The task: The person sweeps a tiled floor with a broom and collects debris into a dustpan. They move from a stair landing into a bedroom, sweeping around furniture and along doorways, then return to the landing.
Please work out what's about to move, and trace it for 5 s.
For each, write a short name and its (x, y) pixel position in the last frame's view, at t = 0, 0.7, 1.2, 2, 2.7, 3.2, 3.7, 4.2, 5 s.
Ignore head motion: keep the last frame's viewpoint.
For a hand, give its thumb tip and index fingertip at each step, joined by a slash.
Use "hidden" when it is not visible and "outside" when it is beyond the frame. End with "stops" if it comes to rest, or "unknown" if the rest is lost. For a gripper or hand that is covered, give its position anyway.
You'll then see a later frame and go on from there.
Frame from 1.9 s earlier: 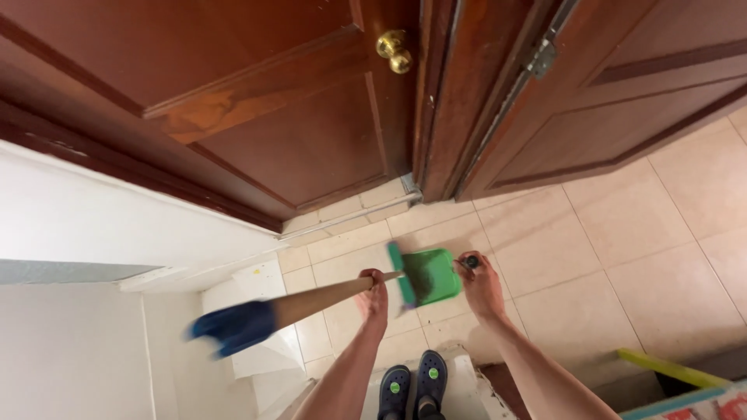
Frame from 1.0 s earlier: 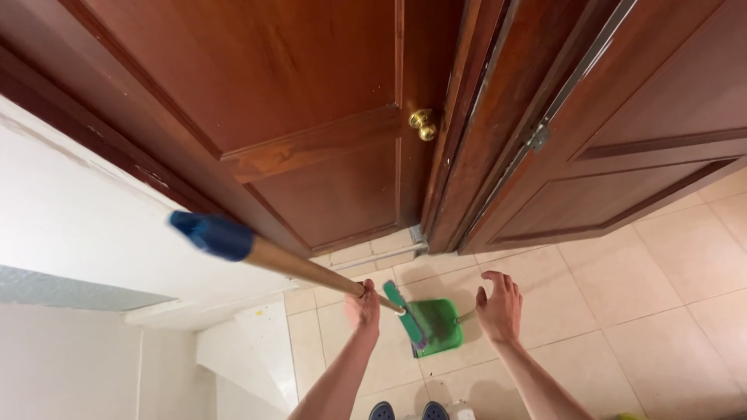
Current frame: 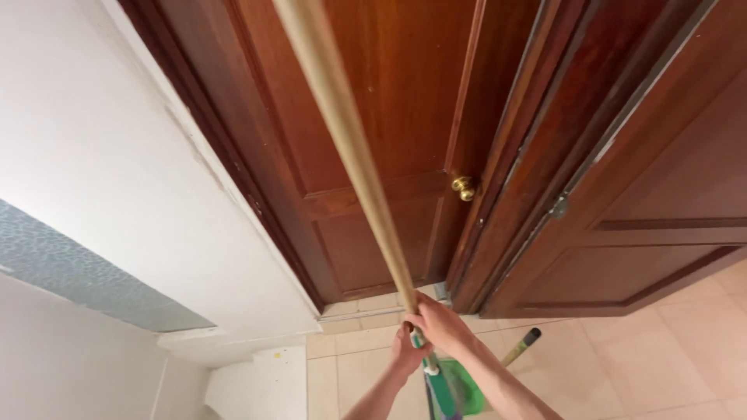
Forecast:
green broom with purple bristles and wooden handle: (407, 294) (330, 315) (274, 347) (262, 389) (296, 395) (318, 400) (326, 413) (341, 416) (342, 418)
left hand: (429, 346)/(414, 323) (366, 330)/(365, 328) (300, 340)/(304, 340) (323, 375)/(314, 359) (348, 369)/(342, 367) (371, 374)/(362, 363) (395, 372)/(388, 366) (409, 374)/(407, 360) (396, 383)/(395, 374)
right hand: (410, 316)/(407, 306) (378, 340)/(368, 325) (356, 357)/(350, 345) (331, 368)/(326, 364) (362, 364)/(362, 348) (379, 357)/(378, 350) (374, 346)/(366, 333) (378, 279)/(401, 255) (392, 303)/(389, 294)

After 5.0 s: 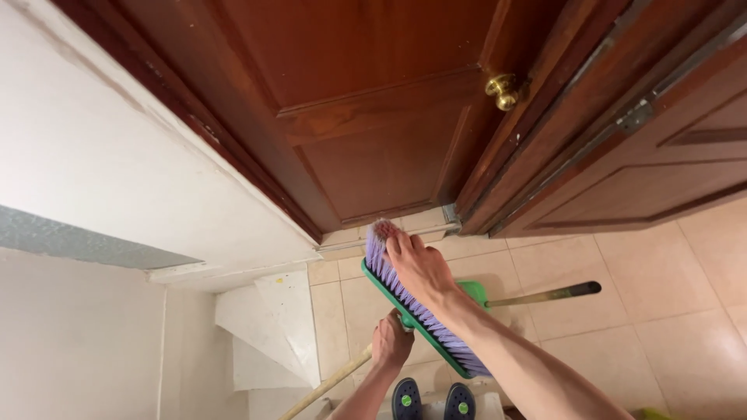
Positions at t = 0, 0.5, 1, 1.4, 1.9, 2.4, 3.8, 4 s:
green broom with purple bristles and wooden handle: (348, 369) (345, 365) (388, 306) (376, 298) (363, 290) (352, 291) (310, 340) (334, 331)
gray clump of dust and hair: hidden hidden hidden hidden hidden hidden (491, 318) (493, 333)
left hand: (405, 330)/(404, 320) (400, 319)/(396, 313) (392, 313)/(389, 315) (385, 303)/(380, 305) (367, 297)/(365, 296) (358, 297)/(352, 294) (365, 309)/(354, 306) (401, 300)/(386, 300)
right hand: (401, 252)/(396, 241) (401, 267)/(424, 260) (438, 274)/(436, 292) (484, 270)/(476, 266) (451, 277)/(440, 295) (442, 284)/(451, 285) (491, 311)/(483, 322) (490, 321)/(487, 323)

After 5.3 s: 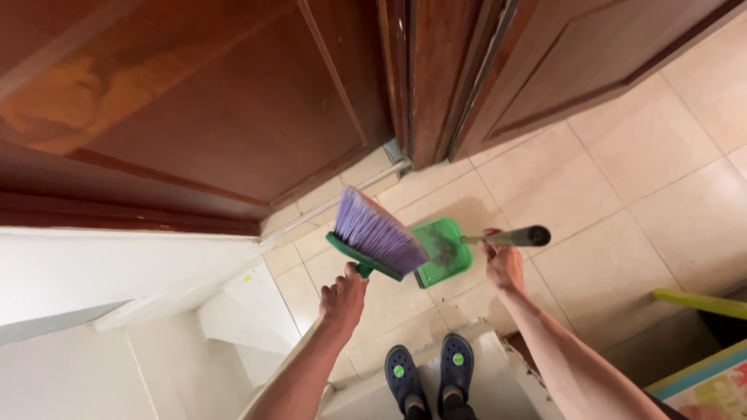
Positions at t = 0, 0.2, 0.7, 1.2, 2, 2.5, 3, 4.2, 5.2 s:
green broom with purple bristles and wooden handle: (362, 271) (370, 259) (347, 287) (351, 296) (271, 326) (307, 318) (244, 338) (125, 386) (420, 256)
green long-handled dustpan: (442, 251) (447, 257) (469, 264) (484, 274) (450, 295) (372, 307) (326, 334) (305, 342) (507, 315)
gray clump of dust and hair: (442, 253) (446, 258) (466, 269) (479, 276) (456, 289) (397, 294) (355, 314) hidden (481, 301)
left hand: (366, 282)/(350, 277) (372, 273)/(350, 269) (344, 300)/(333, 303) (343, 308)/(332, 304) (303, 330)/(293, 319) (288, 336)/(275, 334) (185, 338)/(207, 304) (26, 254)/outside (460, 184)/(440, 167)
right hand: (482, 244)/(485, 233) (485, 250)/(488, 240) (506, 249)/(507, 238) (515, 245)/(516, 233) (477, 248)/(483, 240) (417, 253)/(419, 243) (364, 248)/(365, 233) (336, 170)/(321, 165) (622, 219)/(620, 220)

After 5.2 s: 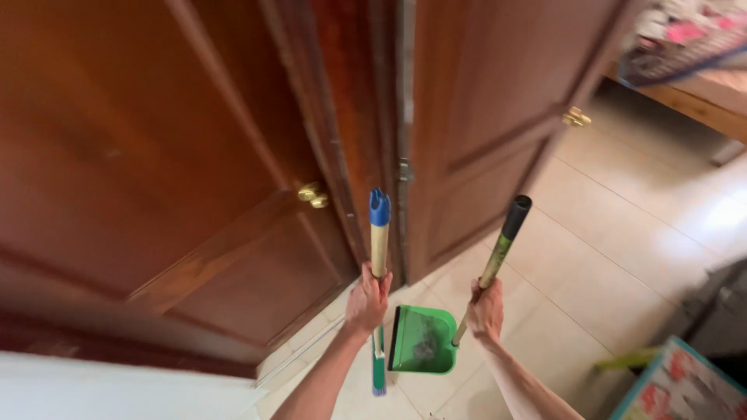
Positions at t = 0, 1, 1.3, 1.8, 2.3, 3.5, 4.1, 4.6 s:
green broom with purple bristles and wooden handle: (378, 321) (458, 289) (477, 300) (506, 340) (499, 384) (503, 388) outside outside
green long-handled dustpan: (425, 339) (457, 328) (452, 341) (457, 360) (460, 390) outside outside outside
gray clump of dust and hair: (423, 350) (452, 333) (443, 345) (448, 360) hidden outside outside outside
left hand: (390, 278)/(379, 272) (499, 274)/(492, 264) (506, 302)/(500, 291) (504, 350)/(506, 340) (491, 391)/(499, 380) (487, 393)/(489, 381) outside/(517, 419) outside
right hand: (477, 284)/(480, 286) (508, 370)/(505, 376) (501, 391)/(499, 399) outside outside outside outside outside

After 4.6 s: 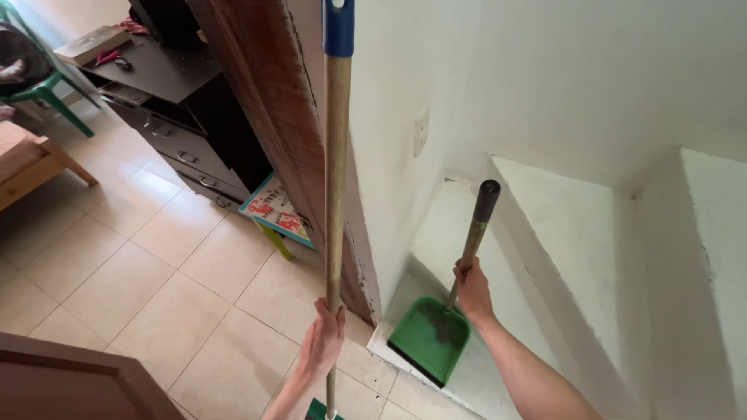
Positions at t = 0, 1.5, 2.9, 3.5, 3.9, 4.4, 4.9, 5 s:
green broom with purple bristles and wooden handle: (333, 297) (218, 270) outside outside outside outside outside outside
green long-handled dustpan: (431, 338) (366, 296) hidden hidden hidden hidden hidden hidden
left hand: (343, 311)/(333, 311) (231, 282)/(224, 275) outside outside outside outside outside outside
right hand: (458, 271)/(457, 266) (216, 269)/(206, 253) outside outside outside outside outside outside

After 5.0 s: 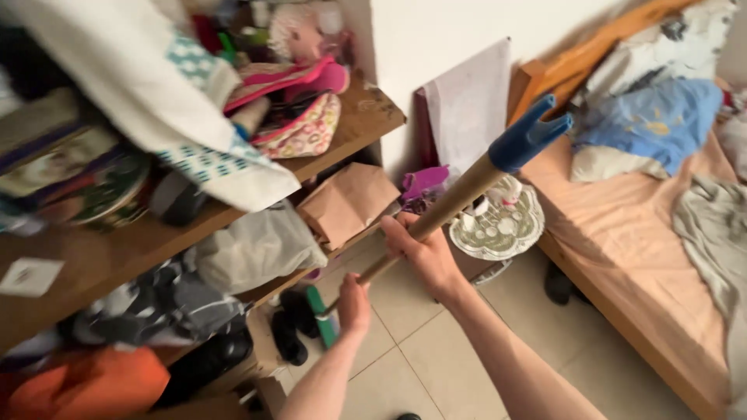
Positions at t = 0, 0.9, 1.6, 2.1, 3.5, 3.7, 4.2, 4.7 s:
green broom with purple bristles and wooden handle: (373, 272) (600, 415) outside outside outside outside outside outside
left hand: (371, 283)/(361, 278) (546, 388)/(538, 386) outside outside outside outside outside outside
right hand: (387, 222)/(397, 251) outside unknown

